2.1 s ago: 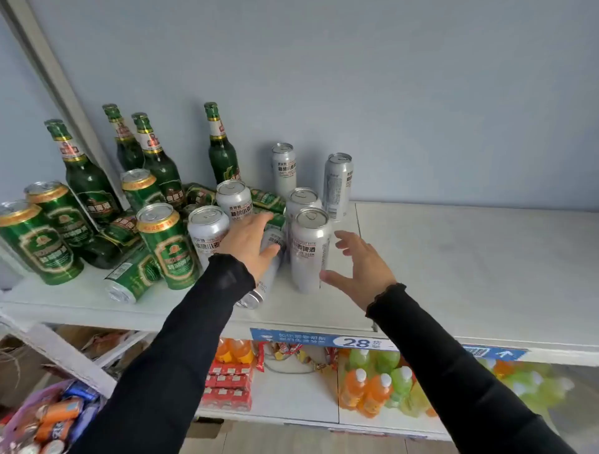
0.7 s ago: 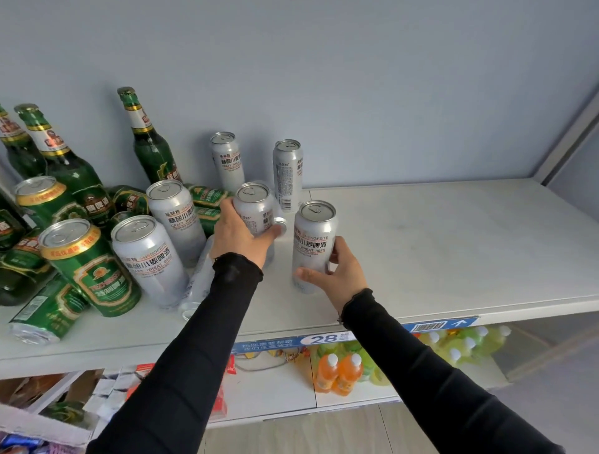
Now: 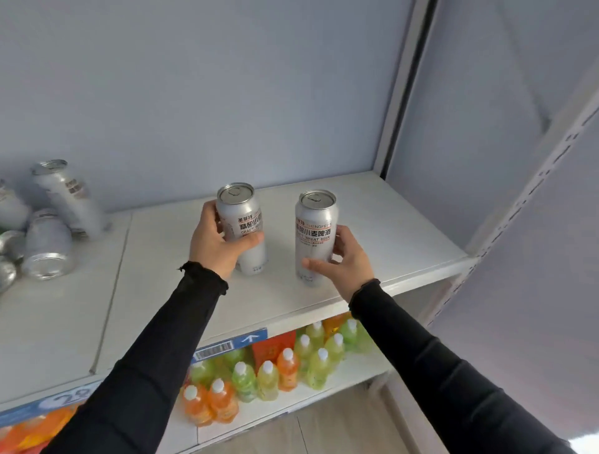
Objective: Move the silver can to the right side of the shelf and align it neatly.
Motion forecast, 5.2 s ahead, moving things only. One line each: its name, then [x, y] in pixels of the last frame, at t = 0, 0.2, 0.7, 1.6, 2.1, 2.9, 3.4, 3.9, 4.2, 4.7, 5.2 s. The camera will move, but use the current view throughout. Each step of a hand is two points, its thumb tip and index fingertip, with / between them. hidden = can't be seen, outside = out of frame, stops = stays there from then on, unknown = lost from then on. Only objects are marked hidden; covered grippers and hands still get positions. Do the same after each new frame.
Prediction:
silver beer can: [315, 238] [365, 213] [388, 172] [374, 153] [374, 143] stops
silver beer can: [242, 228] [301, 213] [346, 173] [351, 155] [347, 151] stops
silver beer can: [73, 198] [73, 198] [73, 198] [73, 198] [73, 198] [73, 198] [73, 198] [70, 201] [92, 204] [110, 204] [211, 194]
silver beer can: [47, 245] [47, 245] [47, 245] [47, 245] [47, 245] [47, 245] [47, 245] [51, 243] [69, 241] [63, 229] [155, 199]
left hand: [258, 240]/[234, 212] [315, 225]/[294, 197] [359, 180]/[342, 159] [361, 165]/[343, 140] [326, 201]/[312, 179] [68, 305]/[40, 276] [33, 252]/[10, 232] [37, 226]/[21, 224] [81, 225]/[55, 227] [73, 222]/[44, 215] [167, 214]/[148, 190]
right hand: [303, 264]/[320, 235] [353, 238]/[368, 214] [379, 189]/[388, 173] [371, 170]/[375, 153] [362, 204]/[364, 185] [140, 270]/[141, 240] [90, 235]/[109, 208] [65, 235]/[86, 205] [78, 231]/[111, 207] [101, 229]/[121, 211] [200, 217]/[219, 200]

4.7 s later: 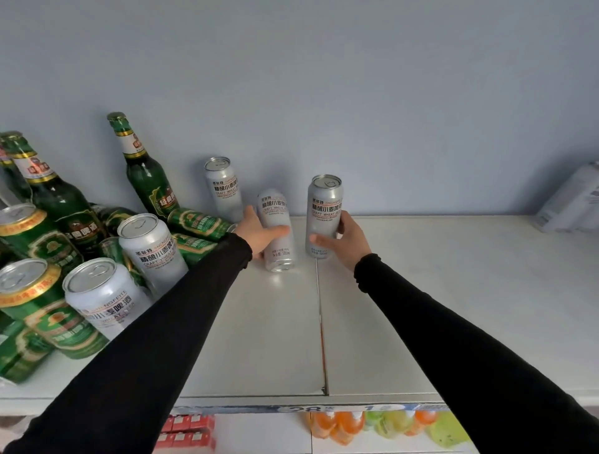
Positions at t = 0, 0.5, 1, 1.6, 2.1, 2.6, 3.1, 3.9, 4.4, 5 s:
silver beer can: [324, 216] [441, 227] outside outside outside outside stops
silver beer can: [276, 230] [373, 221] [572, 249] outside outside outside stops
silver beer can: [110, 300] [110, 300] [110, 300] [110, 300] [110, 300] [110, 300] [110, 300] [110, 300] [110, 300] [123, 305]
silver beer can: [189, 310] [189, 310] [189, 310] [189, 310] [189, 310] [189, 310] [189, 310] [189, 310] [188, 317] [199, 317]
left hand: [291, 227]/[264, 215] [390, 239]/[369, 210] outside/[565, 235] outside outside outside/[580, 217] [536, 278]/[509, 250] [216, 372]/[191, 337] [128, 336]/[49, 306] [125, 326]/[72, 271]
right hand: [312, 239]/[324, 222] [419, 249]/[437, 232] outside outside outside outside [564, 282]/[552, 261] [267, 344]/[270, 310] [173, 306]/[215, 293] [172, 311]/[216, 294]

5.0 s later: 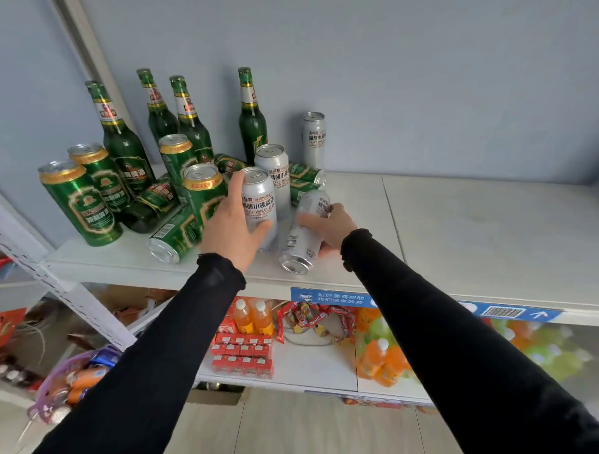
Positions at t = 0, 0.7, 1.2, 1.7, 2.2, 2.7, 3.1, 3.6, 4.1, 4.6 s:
silver beer can: [260, 208] [271, 214] [321, 213] [597, 232] outside outside outside outside outside outside
silver beer can: [305, 231] [324, 218] [375, 218] outside outside outside outside outside outside outside
left hand: [265, 221]/[238, 172] [284, 226]/[254, 180] [336, 226]/[310, 178] outside/[590, 195] outside outside outside outside [593, 229]/[575, 204] [373, 234]/[357, 209]
right hand: [295, 216]/[318, 215] [306, 239]/[338, 204] [358, 242]/[378, 221] outside outside outside outside outside outside [431, 221]/[426, 203]

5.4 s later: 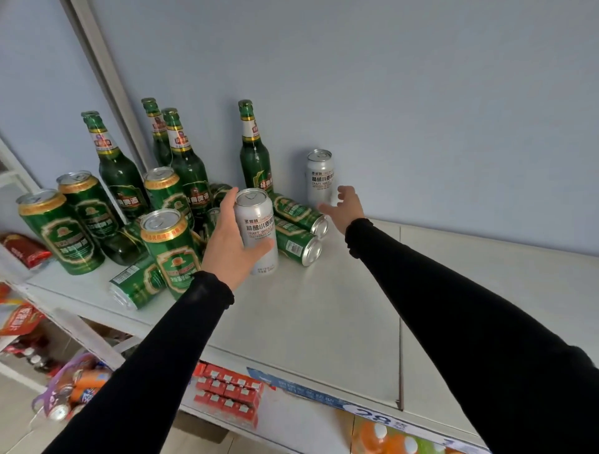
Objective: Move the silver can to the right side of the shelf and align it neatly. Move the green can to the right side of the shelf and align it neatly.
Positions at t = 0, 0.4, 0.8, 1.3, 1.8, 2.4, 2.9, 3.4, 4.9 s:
silver beer can: [257, 231] [260, 233] [294, 247] outside outside outside outside outside outside
silver beer can: [321, 179] [319, 180] [374, 200] outside outside outside outside outside outside
left hand: [273, 243]/[239, 191] [269, 239]/[244, 191] [310, 254]/[288, 197] outside outside outside outside outside [288, 209]/[257, 229]
right hand: [317, 206]/[338, 191] [306, 199]/[326, 186] [362, 214]/[380, 202] outside outside outside outside outside [300, 214]/[314, 207]

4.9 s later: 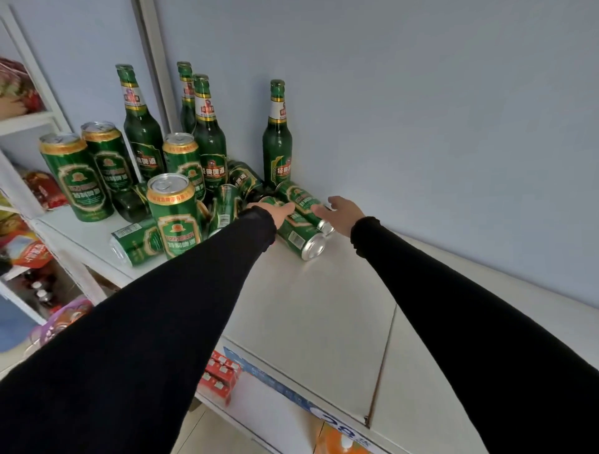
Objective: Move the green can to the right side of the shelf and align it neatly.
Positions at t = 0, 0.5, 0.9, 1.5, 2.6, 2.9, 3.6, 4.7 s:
green beer can with gold rim: [294, 229] [295, 217] [309, 225] [393, 244] outside outside outside outside
green beer can with gold rim: [305, 206] [325, 209] [360, 227] [464, 264] outside outside outside outside
left hand: [299, 199]/[265, 213] [304, 205]/[280, 192] [314, 239]/[308, 190] [402, 267]/[395, 206] outside outside outside [173, 255]/[144, 215]
right hand: [311, 207]/[327, 203] [323, 223]/[343, 209] [344, 256]/[371, 234] [430, 289]/[467, 272] outside outside outside [239, 237]/[260, 228]

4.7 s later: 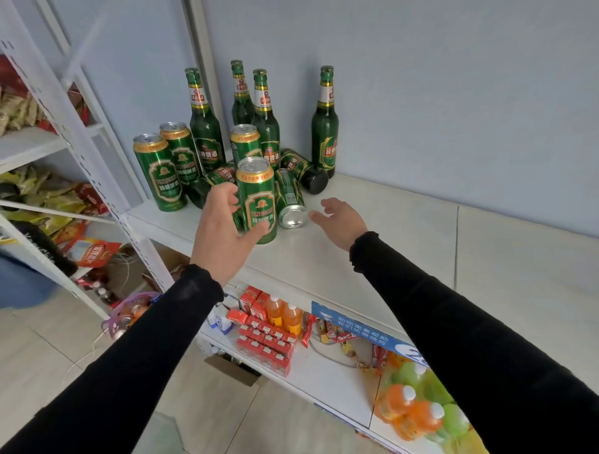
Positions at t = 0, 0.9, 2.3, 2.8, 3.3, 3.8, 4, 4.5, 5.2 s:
green beer can with gold rim: [257, 200] [256, 197] outside outside outside outside outside outside hidden
green beer can with gold rim: [289, 198] [311, 185] outside outside outside outside outside outside hidden
left hand: [267, 225]/[240, 193] [267, 210]/[251, 160] outside outside outside outside outside outside [300, 253]/[291, 223]
right hand: [309, 210]/[322, 203] [292, 202]/[325, 180] outside outside outside outside outside outside [366, 258]/[370, 234]

